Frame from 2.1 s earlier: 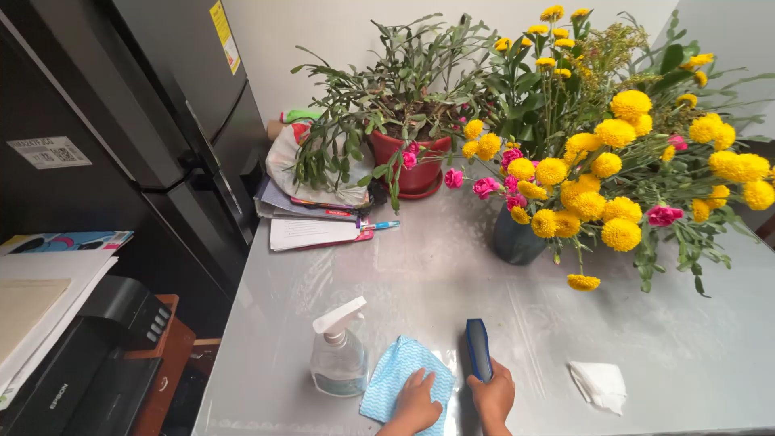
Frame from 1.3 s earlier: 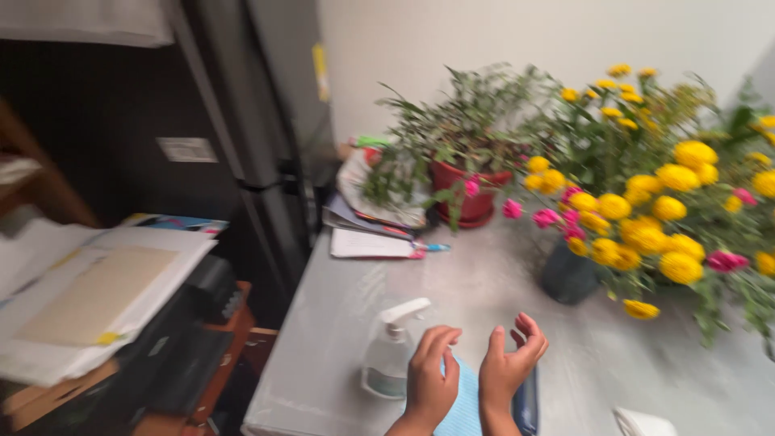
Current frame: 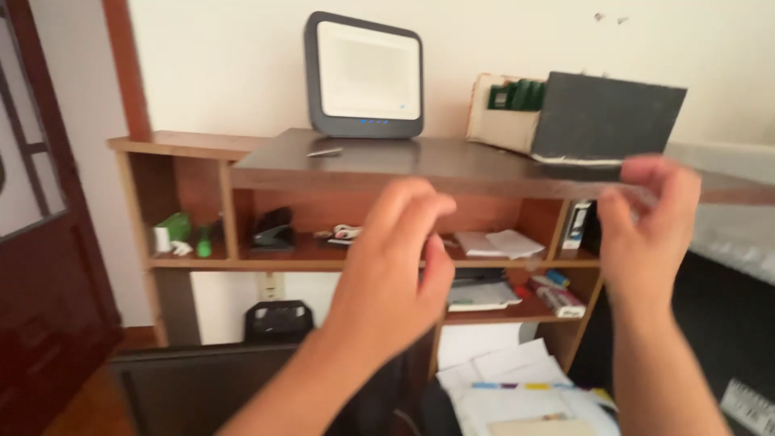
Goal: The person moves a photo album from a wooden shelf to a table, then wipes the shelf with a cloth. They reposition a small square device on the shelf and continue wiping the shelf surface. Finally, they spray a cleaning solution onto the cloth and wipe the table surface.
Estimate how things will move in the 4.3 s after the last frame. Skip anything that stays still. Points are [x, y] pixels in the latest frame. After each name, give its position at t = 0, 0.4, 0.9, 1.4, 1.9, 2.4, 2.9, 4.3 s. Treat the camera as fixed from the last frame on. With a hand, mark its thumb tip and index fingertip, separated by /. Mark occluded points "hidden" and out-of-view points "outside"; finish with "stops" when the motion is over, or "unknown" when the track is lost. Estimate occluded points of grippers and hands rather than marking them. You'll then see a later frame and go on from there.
miniature balcony house with black base: [579, 119] [579, 119] [578, 122] [581, 125] [586, 121] [615, 92] [703, 104] hidden
left hand: [432, 238]/[451, 207] [551, 127]/[537, 106] [530, 130]/[504, 97] [510, 129]/[497, 94] [520, 116]/[503, 82] [537, 92]/[520, 59] [573, 115]/[559, 84] outside
right hand: [617, 192]/[633, 170] [655, 100]/[694, 83] [640, 114]/[682, 105] [640, 126]/[656, 107] [644, 134]/[663, 104] [676, 113]/[710, 74] outside unknown

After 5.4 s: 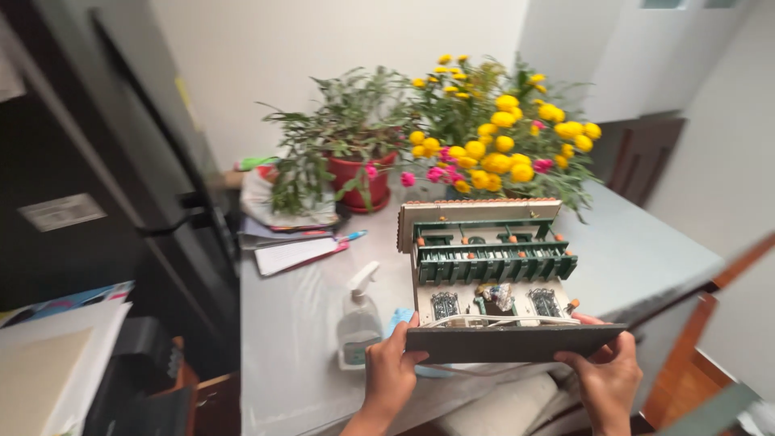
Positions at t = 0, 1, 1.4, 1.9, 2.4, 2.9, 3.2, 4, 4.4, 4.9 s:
miniature balcony house with black base: [494, 285] [532, 281] [523, 290] [519, 293] [523, 267] stops
left hand: [418, 350]/[417, 317] [467, 297]/[474, 283] [464, 295]/[471, 282] [459, 301]/[468, 287] [469, 282]/[471, 264] [298, 275]/[297, 260] [62, 433]/[48, 419] unknown
right hand: [554, 353]/[587, 324] [550, 329]/[582, 316] [542, 332]/[576, 332] [535, 335]/[567, 341] [532, 284]/[551, 278] [383, 246]/[395, 238] [235, 296]/[246, 277] outside unknown

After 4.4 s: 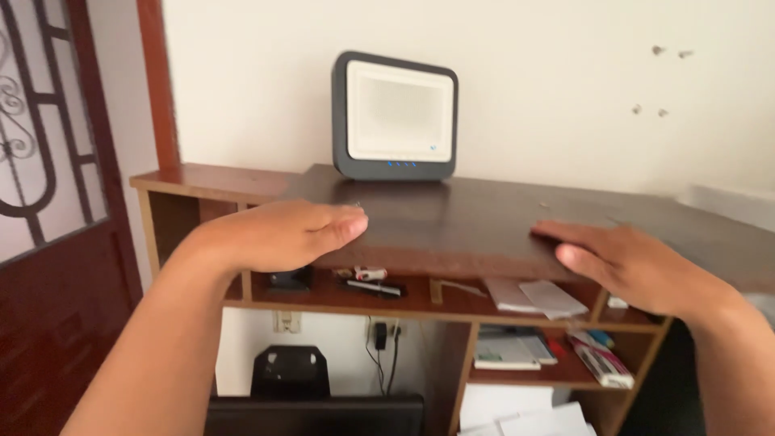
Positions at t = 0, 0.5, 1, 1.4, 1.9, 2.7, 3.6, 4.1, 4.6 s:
metal screw: [340, 222] [344, 217] [348, 212] [429, 171] [611, 221] hidden hidden hidden hidden
left hand: [362, 221]/[348, 254] [338, 213]/[356, 214] [340, 221]/[352, 213] [420, 178]/[427, 178] [502, 257]/[500, 271] outside unknown
right hand: [559, 250]/[537, 229] [496, 218]/[487, 210] [396, 211]/[391, 206] [451, 181]/[434, 170] [638, 231]/[637, 219] outside unknown

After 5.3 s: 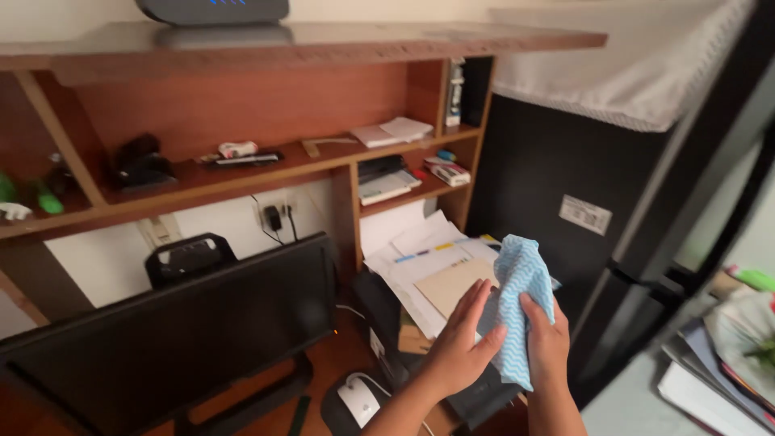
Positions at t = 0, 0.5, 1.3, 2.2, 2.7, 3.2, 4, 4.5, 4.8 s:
blue patterned cloth: [519, 309] [588, 123] [511, 54] [441, 37] [370, 57] [397, 59] [304, 44] [225, 62] [204, 19]
left hand: [502, 328]/[488, 283] [431, 143]/[445, 101] [382, 76]/[396, 53] [342, 93]/[325, 41] [333, 91]/[311, 28] [144, 39]/[135, 13] [110, 19]/outside [78, 20]/outside [42, 31]/outside
right hand: [524, 296]/[521, 296] [596, 119]/[616, 82] [508, 46]/[509, 52] [441, 19]/[428, 21] [363, 45]/[366, 60] [371, 55]/[385, 65] [291, 25]/[281, 20] [216, 58]/[212, 64] outside

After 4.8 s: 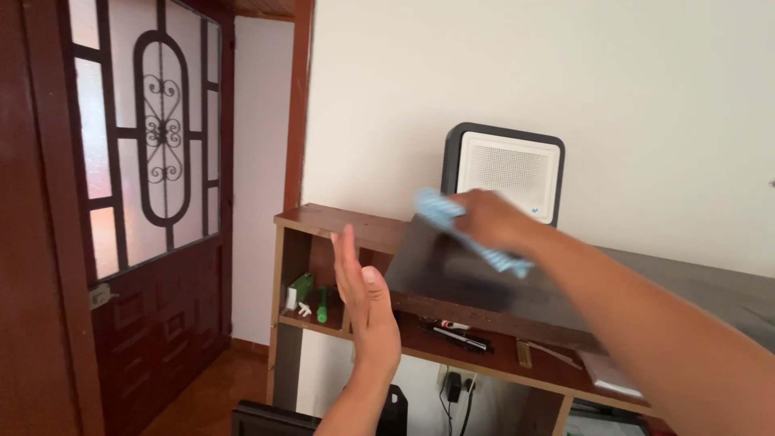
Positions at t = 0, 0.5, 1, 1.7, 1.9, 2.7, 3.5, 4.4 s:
blue patterned cloth: [466, 233] [413, 274] [409, 268] [317, 259] [270, 268] [404, 245] [347, 219] [338, 238]
left hand: [365, 273]/[346, 231] [349, 278]/[330, 230] [320, 277]/[314, 230] [289, 318]/[292, 286] [293, 323]/[289, 288] [281, 265]/[284, 228] [279, 263]/[289, 220] [274, 274]/[277, 216]
right hand: [459, 221]/[442, 203] [393, 255]/[386, 244] [394, 245]/[407, 221] [336, 237]/[329, 213] [306, 259]/[279, 226] [406, 236]/[413, 242] [356, 221]/[361, 227] [343, 233]/[343, 228]

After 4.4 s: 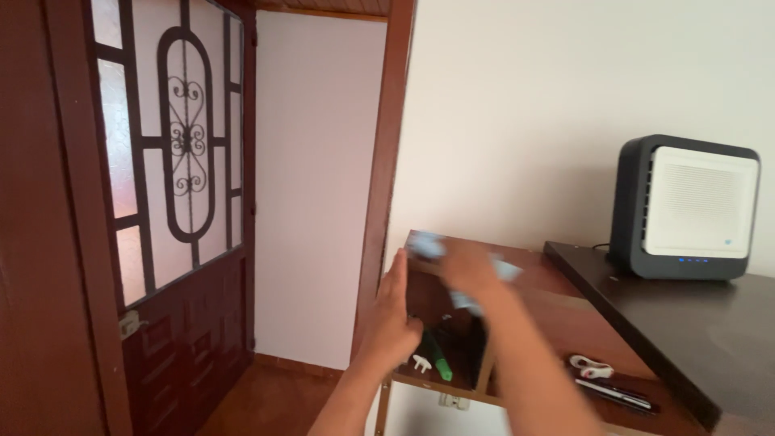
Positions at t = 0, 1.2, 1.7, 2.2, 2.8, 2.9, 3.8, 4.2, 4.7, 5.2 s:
blue patterned cloth: [458, 269] outside outside stops
square white and gray router: [693, 208] [693, 208] [693, 208] [686, 209] [682, 203] [681, 204] [658, 201] stops
left hand: [405, 323]/[401, 249] [594, 313]/[585, 272] [601, 237]/[575, 213] [635, 235]/[606, 214] [623, 227]/[612, 215] [616, 230]/[604, 215] [595, 220]/[574, 206] [597, 220]/[575, 205] [589, 226]/[573, 206] [597, 233]/[580, 218]
right hand: [448, 258]/[442, 251] [735, 337]/[764, 342] outside outside outside/[764, 234] [761, 264]/[747, 235] [765, 244]/[743, 220] [767, 242]/[743, 220] outside/[736, 228] [726, 246]/[741, 242]

